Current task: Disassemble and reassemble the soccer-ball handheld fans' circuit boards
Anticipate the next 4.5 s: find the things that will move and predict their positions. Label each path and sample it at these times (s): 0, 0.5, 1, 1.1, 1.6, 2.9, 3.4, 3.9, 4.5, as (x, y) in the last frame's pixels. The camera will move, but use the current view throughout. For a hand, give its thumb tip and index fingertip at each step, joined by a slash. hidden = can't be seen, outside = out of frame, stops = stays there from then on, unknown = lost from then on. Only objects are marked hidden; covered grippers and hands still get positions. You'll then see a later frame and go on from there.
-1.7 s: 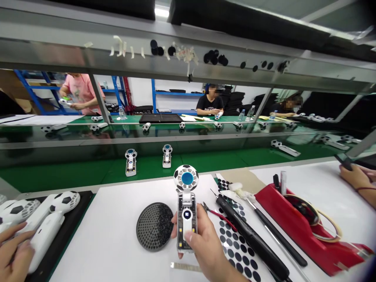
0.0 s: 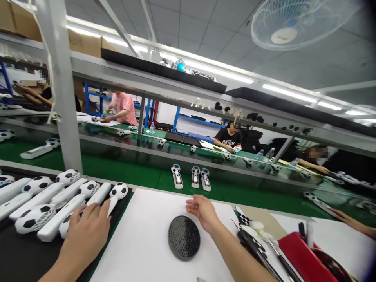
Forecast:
soccer-ball handheld fan: (114, 200) (196, 279) outside outside outside outside outside outside outside
thin metal pry tool: (201, 280) (201, 280) (201, 280) (201, 280) hidden outside outside outside outside
right hand: (194, 192)/(191, 194) (209, 265)/(195, 238) (220, 248)/(203, 231) (219, 240)/(206, 231) (221, 241)/(209, 236) outside outside outside outside

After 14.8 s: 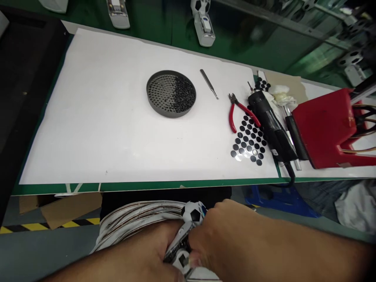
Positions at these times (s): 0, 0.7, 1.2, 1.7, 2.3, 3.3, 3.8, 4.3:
soccer-ball handheld fan: (187, 237) (184, 203) (184, 196) (198, 192) (193, 192) (185, 197) (197, 199) (199, 201)
thin metal pry tool: hidden (221, 152) (204, 124) stops
round black sticker: hidden hidden hidden hidden (259, 159) (268, 162) (247, 180) (206, 217)
left hand: outside/(200, 261) outside/(209, 215) (214, 257)/(201, 212) (218, 227)/(211, 201) (211, 229)/(207, 183) (196, 223)/(202, 205) (225, 232)/(213, 191) (217, 244)/(219, 197)

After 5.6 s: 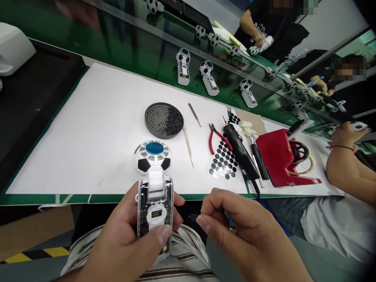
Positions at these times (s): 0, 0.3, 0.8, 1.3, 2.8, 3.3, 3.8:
soccer-ball handheld fan: (154, 196) (155, 186) (153, 208) (156, 207) (177, 217) (179, 234) hidden
round black sticker: (194, 219) (189, 228) hidden hidden (191, 230) (196, 236) (195, 253)
left hand: (175, 216)/(172, 198) (182, 218)/(168, 192) (155, 199)/(170, 195) (151, 204)/(161, 214) (177, 222)/(180, 243) (178, 225)/(182, 221) unknown
right hand: (201, 215)/(208, 230) (200, 224)/(204, 238) (197, 221)/(208, 236) (198, 221)/(212, 236) (193, 225)/(207, 239) (197, 231)/(211, 241) (200, 245)/(209, 253)

